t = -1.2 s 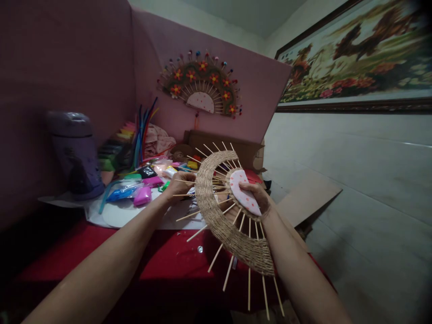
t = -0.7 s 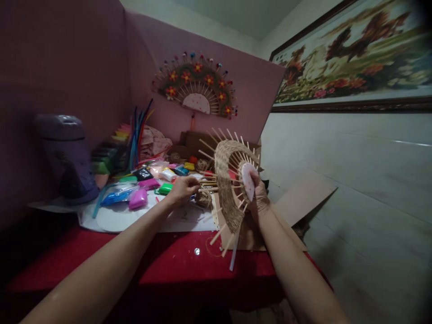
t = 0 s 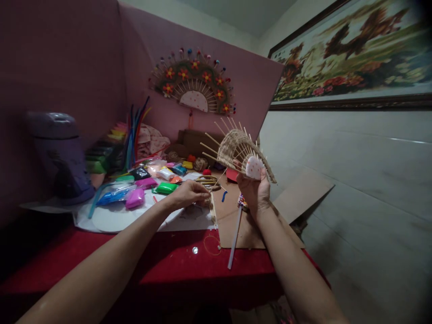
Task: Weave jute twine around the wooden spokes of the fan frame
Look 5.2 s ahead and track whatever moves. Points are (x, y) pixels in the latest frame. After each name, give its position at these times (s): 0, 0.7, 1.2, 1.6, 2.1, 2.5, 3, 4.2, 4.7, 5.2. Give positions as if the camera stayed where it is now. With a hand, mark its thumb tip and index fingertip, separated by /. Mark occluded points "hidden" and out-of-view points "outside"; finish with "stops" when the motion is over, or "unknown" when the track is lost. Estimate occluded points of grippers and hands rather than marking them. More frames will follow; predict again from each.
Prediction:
woven fan frame with wooden spokes: (244, 157) (254, 158) (264, 160) (264, 160) (257, 158) (258, 158) (255, 157) (255, 157) (235, 162) (197, 166)
jute twine strand: (210, 191) (190, 178) (188, 123) (195, 128) (216, 174) (201, 168) (186, 162) (227, 189) (224, 186) (222, 183)
left hand: (212, 196)/(213, 198) (186, 181)/(189, 181) (179, 101)/(176, 107) (186, 126)/(188, 121) (219, 175)/(212, 171) (202, 168)/(200, 167) (184, 161)/(182, 157) (236, 185)/(235, 190) (212, 167)/(219, 167) (183, 164)/(186, 161)
right hand: (265, 167)/(254, 160) (271, 167)/(262, 163) (278, 170)/(270, 163) (279, 171)/(269, 164) (272, 169)/(263, 165) (275, 169)/(265, 164) (272, 169)/(263, 162) (267, 171)/(254, 168) unknown

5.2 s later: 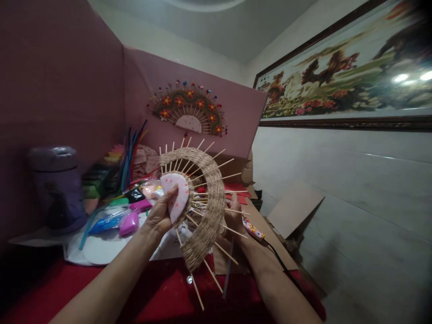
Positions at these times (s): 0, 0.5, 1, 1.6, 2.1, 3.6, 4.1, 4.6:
woven fan frame with wooden spokes: (192, 190) (178, 185) (178, 186) (174, 181) (175, 183) (174, 186) stops
jute twine strand: (216, 206) (214, 202) (212, 203) (214, 200) (213, 201) (208, 207) stops
left hand: (179, 189)/(182, 186) (166, 185)/(168, 182) (166, 186)/(168, 182) (161, 183)/(164, 181) stops
right hand: (220, 198)/(222, 195) (217, 200)/(217, 204) (213, 205)/(209, 200) (220, 202)/(216, 200) (220, 206)/(215, 203) (216, 212)/(209, 208) (213, 212)/(206, 207) (212, 210)/(206, 206)

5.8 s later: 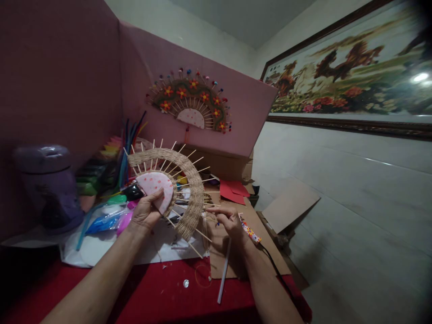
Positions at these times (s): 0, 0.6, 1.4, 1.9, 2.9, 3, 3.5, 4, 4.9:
woven fan frame with wooden spokes: (172, 183) (171, 181) (172, 181) (171, 178) (176, 165) (177, 164) (177, 145) (181, 150) (178, 153)
jute twine strand: (205, 210) (205, 213) (207, 213) (209, 212) (213, 204) (213, 204) (220, 199) (216, 199) (216, 200)
left hand: (163, 192)/(163, 183) (162, 191)/(163, 182) (159, 189)/(160, 181) (158, 188)/(156, 177) (171, 177)/(173, 168) (172, 175)/(174, 167) (177, 162)/(179, 152) (183, 166)/(182, 157) (181, 163)/(184, 157)
right hand: (217, 215)/(208, 211) (210, 218)/(204, 215) (211, 220)/(205, 215) (220, 216)/(211, 215) (216, 211)/(212, 203) (217, 210)/(212, 202) (225, 203)/(221, 199) (218, 208)/(214, 201) (218, 208)/(213, 202)

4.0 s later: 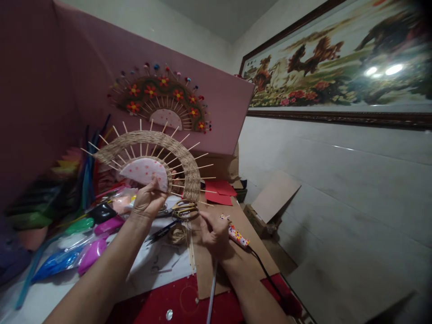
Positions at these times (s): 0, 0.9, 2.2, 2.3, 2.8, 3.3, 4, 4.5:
woven fan frame with wooden spokes: (154, 160) (150, 164) (163, 172) (164, 173) (180, 178) (184, 177) (184, 177) hidden
jute twine strand: (199, 211) (198, 212) (210, 211) (209, 211) (214, 208) (219, 207) (221, 202) (225, 203)
right hand: (202, 221)/(197, 213) (201, 221)/(195, 215) (221, 209)/(220, 210) (219, 209)/(218, 209) (215, 209)/(213, 212) (215, 207)/(212, 210) (225, 201)/(222, 204) (233, 200)/(231, 201)

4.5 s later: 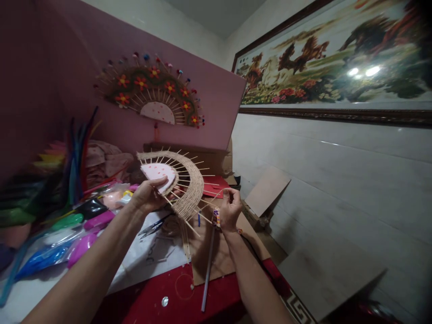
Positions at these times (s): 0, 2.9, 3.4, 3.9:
woven fan frame with wooden spokes: hidden (187, 178) (178, 161) (171, 163)
jute twine strand: (218, 193) (216, 192) (208, 196) (200, 200)
right hand: (226, 190)/(224, 192) (213, 195)/(209, 195) unknown

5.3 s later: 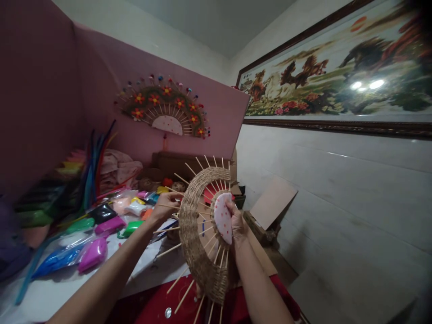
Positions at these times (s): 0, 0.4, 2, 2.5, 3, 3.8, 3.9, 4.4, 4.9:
woven fan frame with wooden spokes: (209, 222) (201, 228) (201, 231) (198, 227) (186, 218) (173, 218) (173, 218) (178, 219) (178, 219)
jute twine strand: (181, 198) (179, 187) (176, 192) (162, 212) (147, 233) (152, 243) (149, 242) (159, 220) (158, 219)
left hand: (186, 202)/(189, 194) (181, 189)/(184, 186) (176, 194)/(176, 196) unknown
right hand: (226, 202)/(223, 201) (217, 206)/(214, 206) (215, 207)/(214, 209) (204, 199)/(203, 205) (180, 194)/(187, 200) (172, 196)/(174, 199) (180, 193)/(180, 195) (215, 243)/(215, 249) (230, 238)/(227, 227)

